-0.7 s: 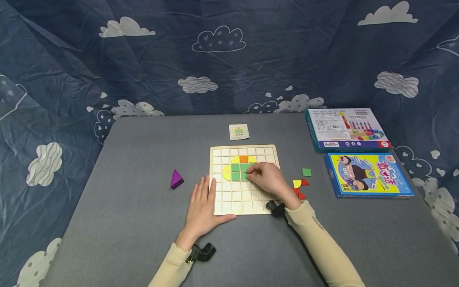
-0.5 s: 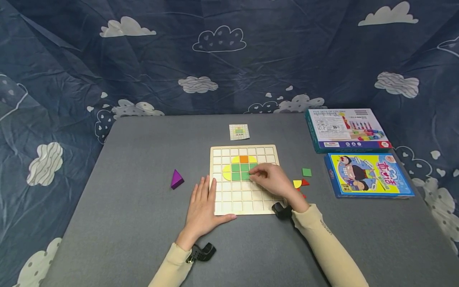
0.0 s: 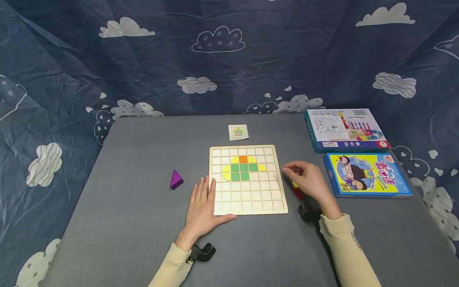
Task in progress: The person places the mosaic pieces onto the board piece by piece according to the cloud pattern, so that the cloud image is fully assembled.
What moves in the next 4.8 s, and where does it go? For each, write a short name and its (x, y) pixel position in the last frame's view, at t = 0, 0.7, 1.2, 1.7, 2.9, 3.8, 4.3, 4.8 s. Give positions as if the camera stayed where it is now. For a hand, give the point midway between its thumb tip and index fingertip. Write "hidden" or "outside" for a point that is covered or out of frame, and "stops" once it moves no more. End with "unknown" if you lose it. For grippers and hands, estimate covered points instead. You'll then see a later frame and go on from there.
green square tile: (306, 172) (306, 171) (305, 171) (302, 171) (270, 171) (254, 176) stops
right hand: (290, 169) (312, 171) (311, 172) (307, 171) (280, 170) (261, 173) stops

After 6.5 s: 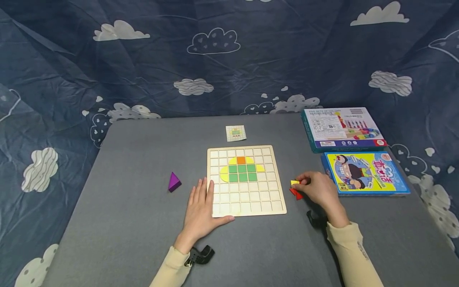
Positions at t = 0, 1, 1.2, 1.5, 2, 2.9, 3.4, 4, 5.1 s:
yellow quarter-circle tile: (295, 183) (293, 180) (292, 180) (291, 179) (274, 175) (260, 176) stops
right hand: (301, 183) (297, 180) (297, 180) (294, 179) (280, 176) (268, 173) (268, 173) (268, 176) (307, 179)

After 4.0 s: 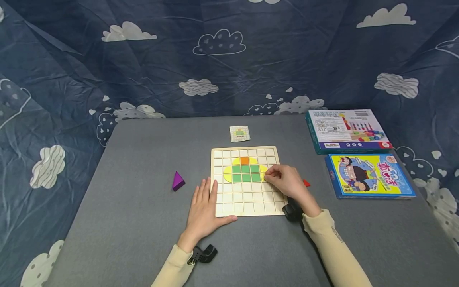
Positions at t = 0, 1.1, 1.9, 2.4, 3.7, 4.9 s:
red triangle tile: (306, 183) (306, 184) (305, 182) (303, 182) (243, 183) (237, 189)
right hand: (271, 176) (311, 180) (309, 183) (308, 182) (249, 184) (243, 187)

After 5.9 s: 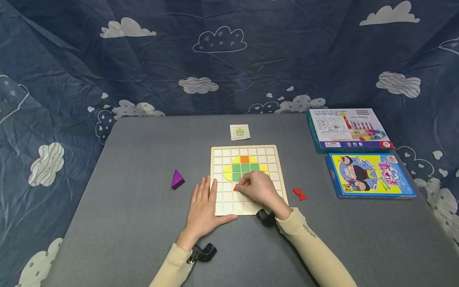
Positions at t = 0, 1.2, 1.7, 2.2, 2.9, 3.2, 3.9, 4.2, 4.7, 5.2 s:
red triangle tile: (297, 191) hidden (297, 190) (297, 190) (297, 190) (298, 190) (297, 190) (297, 189) (289, 184) (261, 183)
right hand: (245, 187) (292, 180) (299, 188) (302, 191) (302, 188) (304, 188) (304, 189) (303, 189) (295, 184) (267, 183)

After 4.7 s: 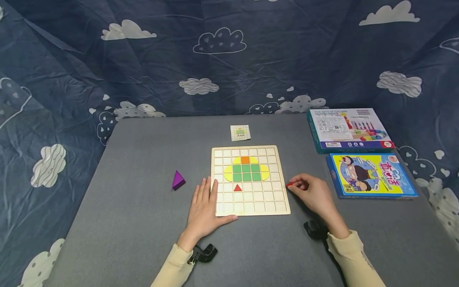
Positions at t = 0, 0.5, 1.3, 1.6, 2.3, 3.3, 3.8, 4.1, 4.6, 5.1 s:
red triangle tile: (290, 184) (262, 183) (249, 186) stops
right hand: (296, 185) (267, 183) (254, 187) (254, 187) (254, 185) (263, 186) (296, 185) (303, 190) (307, 197) (308, 196)

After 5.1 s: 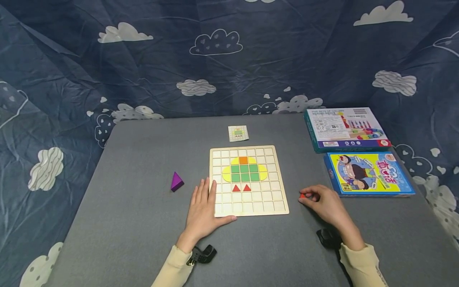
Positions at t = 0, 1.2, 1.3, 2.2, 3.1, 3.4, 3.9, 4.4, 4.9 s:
red triangle tile: (303, 195) (311, 203) (311, 203) (292, 195) (261, 185) (257, 185) stops
right hand: (306, 195) (315, 204) (315, 204) (299, 195) (268, 185) (263, 186) stops

